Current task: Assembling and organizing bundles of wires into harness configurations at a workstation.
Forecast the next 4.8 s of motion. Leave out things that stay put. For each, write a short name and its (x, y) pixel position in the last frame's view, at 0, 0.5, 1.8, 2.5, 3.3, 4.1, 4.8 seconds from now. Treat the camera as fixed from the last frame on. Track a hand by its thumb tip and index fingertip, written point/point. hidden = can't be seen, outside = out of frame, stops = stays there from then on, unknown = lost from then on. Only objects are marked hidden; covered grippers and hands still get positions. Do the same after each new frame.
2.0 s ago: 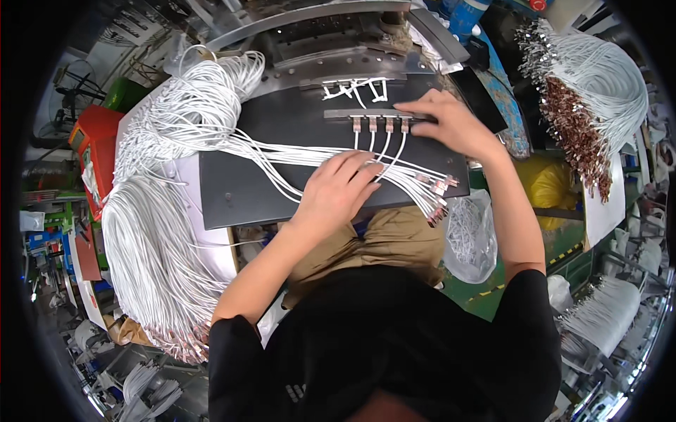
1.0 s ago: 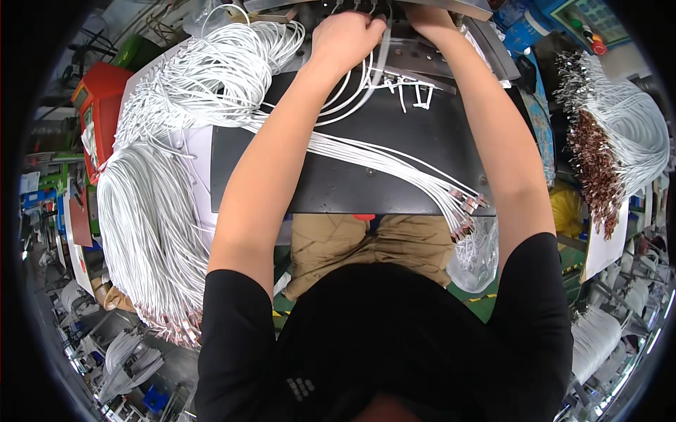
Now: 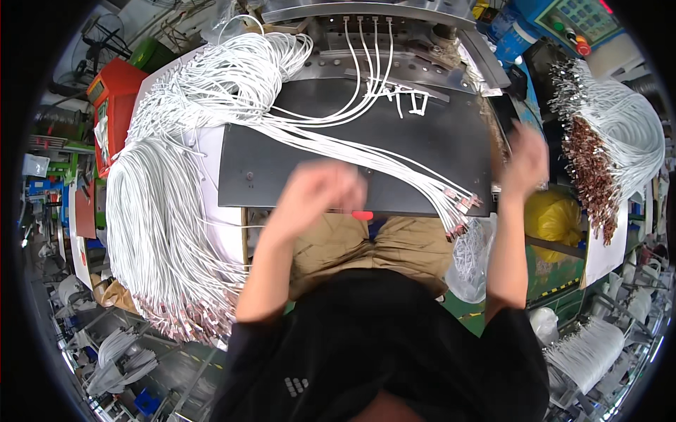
bunch of four white cables: hidden hidden hidden (383, 144) (389, 112) (379, 163) (366, 154)
white plastic runner: (399, 98) (399, 98) (399, 98) (522, 262) hidden hidden hidden
left hand: (350, 175)/(356, 191) (295, 205)/(309, 206) (439, 193)/(446, 155) (286, 132)/(290, 121) (363, 121)/(356, 122) (403, 162)/(409, 176) (394, 100)/(402, 104)
right hand: (523, 133)/(518, 122) (445, 213)/(442, 210) (439, 121)/(439, 101) (516, 258)/(516, 260) (440, 142)/(437, 118) (441, 131)/(438, 116) (442, 96)/(445, 77)

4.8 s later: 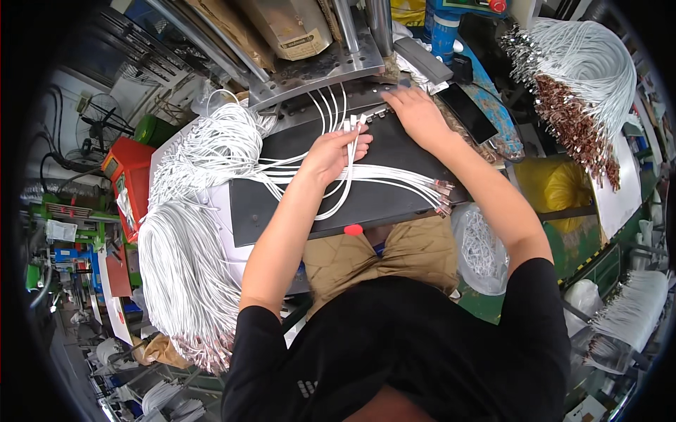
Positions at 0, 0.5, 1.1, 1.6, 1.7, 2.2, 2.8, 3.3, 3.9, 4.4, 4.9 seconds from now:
metal jig bar: hidden hidden hidden hidden hidden hidden hidden hidden hidden (353, 104) (378, 108)
metal jig bar: (370, 112) (380, 112) (376, 116) (374, 119) (373, 120) (378, 127) (381, 130) (372, 134) (372, 134) (372, 134) (321, 80)
bunch of four white cables: (330, 124) (330, 124) (330, 124) (330, 124) (330, 124) (330, 124) (330, 124) (329, 120) (249, 105) hidden hidden
bunch of four white cables: (348, 179) (355, 179) (362, 177) (355, 177) (355, 178) (354, 183) (359, 187) (367, 190) (367, 190) (373, 185) (331, 140)
white plastic runner: hidden hidden hidden hidden hidden hidden hidden hidden hidden (362, 112) (372, 122)
left hand: (355, 126)/(365, 128) (381, 146)/(379, 149) (389, 145)/(388, 149) (378, 142)/(381, 149) (383, 143)/(386, 151) (377, 145)/(378, 151) (369, 144)/(370, 157) (328, 95)/(339, 104) (211, 127)/(224, 122) (363, 193)/(365, 182) (351, 158)/(344, 157)
right hand: (394, 109)/(390, 91) (401, 125)/(393, 119) (402, 121)/(390, 118) (395, 134)/(390, 126) (391, 138)/(390, 128) (391, 146)/(393, 134) (392, 150)/(394, 138) (366, 73)/(365, 65) (343, 44)/(347, 41) (391, 99)/(390, 86) (363, 72)/(362, 67)

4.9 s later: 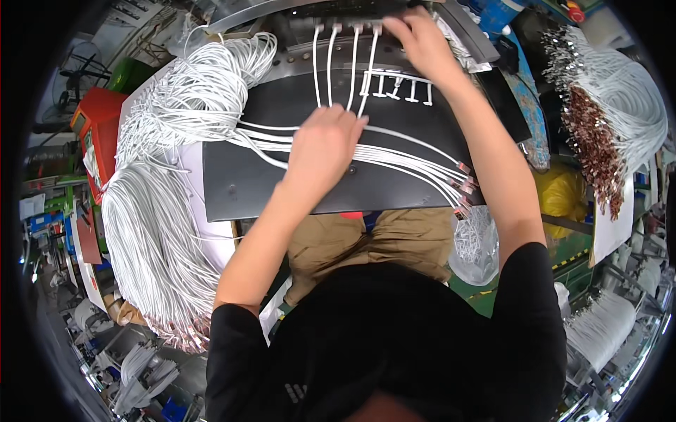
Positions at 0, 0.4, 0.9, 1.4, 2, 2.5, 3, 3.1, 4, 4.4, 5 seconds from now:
metal jig bar: (340, 23) hidden hidden hidden (334, 1) hidden hidden hidden hidden hidden hidden
bunch of four white cables: (340, 100) (332, 84) (334, 84) (336, 84) (329, 95) stops
bunch of four white cables: hidden hidden hidden hidden (366, 151) (366, 151) (366, 151) (366, 151) (379, 151) (369, 105) (371, 136)
left hand: (362, 127)/(352, 124) (360, 44)/(344, 52) (324, 31)/(319, 16) (325, 28)/(321, 6) (273, 215)/(287, 220) (262, 213)/(272, 215) (301, 215)/(321, 224) (333, 222)/(343, 229) (373, 165)/(368, 150) (341, 120)/(337, 120) (366, 155)/(366, 172)
right hand: (391, 25)/(390, 19) outside (341, 23)/(341, 6) (349, 25)/(354, 9) (435, 220)/(431, 221) (424, 210)/(419, 210) (389, 237)/(385, 241) (387, 234)/(378, 238) (489, 212)/(487, 210) (409, 127)/(416, 96) (427, 125)/(424, 115)

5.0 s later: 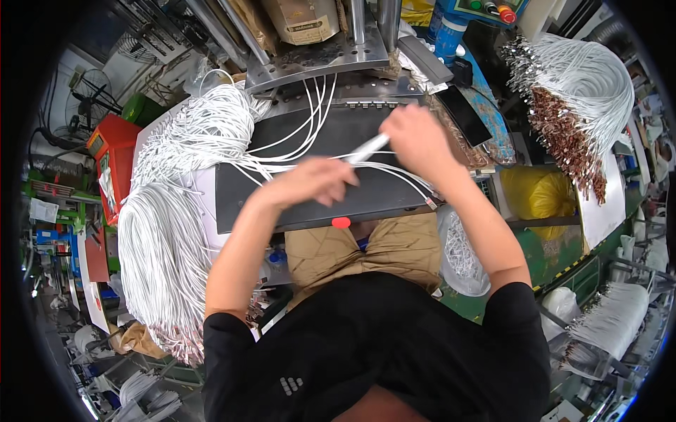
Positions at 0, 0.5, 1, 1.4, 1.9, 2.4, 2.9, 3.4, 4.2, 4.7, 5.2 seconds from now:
metal jig bar: (375, 102) (375, 102) (361, 104) (363, 110) (355, 114) (367, 115) (371, 118) (371, 115) (360, 130) stops
bunch of four white cables: (313, 130) (313, 130) (313, 130) (313, 130) (313, 130) (313, 130) (313, 130) (313, 130) (315, 120) (314, 102) (314, 100)
bunch of four white cables: (354, 158) (347, 190) (343, 161) (344, 174) (339, 176) (345, 175) (348, 176) (347, 175) (355, 184) stops
left hand: (347, 169)/(350, 184) (373, 161)/(382, 169) (355, 127)/(358, 129) (369, 136)/(370, 141) (367, 136)/(371, 144) (361, 132)/(365, 138) (357, 130)/(358, 139) (354, 131)/(353, 146) (301, 81)/(312, 85) (323, 91)/(330, 103) (338, 103)/(339, 115)
right hand: (397, 142)/(393, 134) (381, 140)/(377, 136) (392, 119)/(384, 99) (383, 119)/(368, 115) (378, 125)/(371, 121) (374, 130)/(374, 119) (379, 133)/(382, 123) (381, 132)/(382, 124) (383, 112)/(383, 110) (365, 61)/(366, 53) (341, 34)/(346, 26)

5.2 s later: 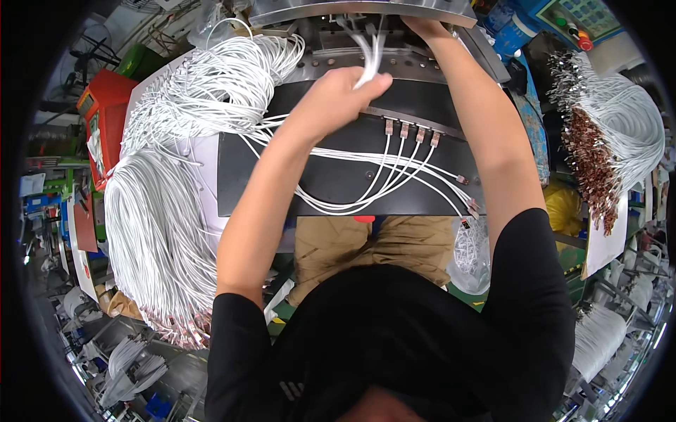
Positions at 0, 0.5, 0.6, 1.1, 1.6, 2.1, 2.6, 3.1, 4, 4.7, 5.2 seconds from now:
metal jig bar: (407, 119) (407, 119) (407, 119) (367, 49) (366, 37) (365, 24) (364, 11) hidden hidden hidden hidden
metal jig bar: hidden (366, 58) (380, 69) (409, 86) stops
bunch of four white cables: (389, 179) (389, 179) (396, 173) (368, 120) (353, 98) (359, 93) (365, 102) stops
bunch of four white cables: (359, 156) (359, 156) (359, 156) (359, 156) (359, 156) (359, 156) (359, 156) (359, 156) (359, 156) (387, 155) (437, 157)
white plastic runner: hidden (383, 69) (395, 86) (408, 99) (408, 99) (408, 99) (408, 99) (408, 99) (408, 99) (544, 209) hidden
left hand: (386, 81)/(380, 93) (319, 123)/(318, 129) (389, 183)/(396, 169) (384, 144)/(372, 145) (386, 53)/(374, 61) (352, 35)/(348, 13) (360, 74)/(355, 59) (282, 211)/(294, 216) (304, 211)/(326, 223) (282, 140)/(292, 132) (364, 135)/(356, 135)
right hand: outside (405, 56)/(411, 46) (427, 74)/(434, 53) (418, 58)/(416, 49) outside (362, 32)/(368, 16) (426, 55)/(427, 39) (438, 221)/(433, 221) (393, 239)/(385, 243) (553, 216)/(547, 214) (495, 195)/(499, 186)

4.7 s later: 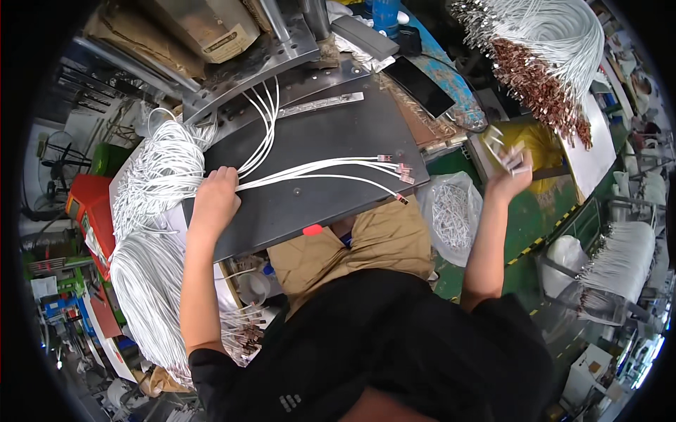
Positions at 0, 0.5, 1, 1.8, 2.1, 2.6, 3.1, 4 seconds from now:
metal jig bar: (321, 103) (321, 103) (321, 103) (310, 105) (314, 110) (311, 118) (308, 118) (315, 123)
bunch of four white cables: (301, 170) (312, 153) (314, 229) (300, 173) (304, 183) (311, 186) stops
single white cable: hidden (313, 136) (289, 204) stops
left hand: (228, 190)/(232, 182) (280, 161)/(278, 163) (322, 192)/(335, 208) (299, 126)/(308, 127) (315, 138)/(320, 141) (326, 143)/(329, 146) (329, 144)/(333, 148) (317, 142)/(320, 150)
right hand: (517, 154)/(509, 156) (438, 161)/(438, 151) (336, 190)/(319, 179) (344, 106)/(338, 93) (336, 117)/(330, 108) (332, 116)/(330, 121) (333, 119)/(326, 118) (331, 140)/(331, 126)

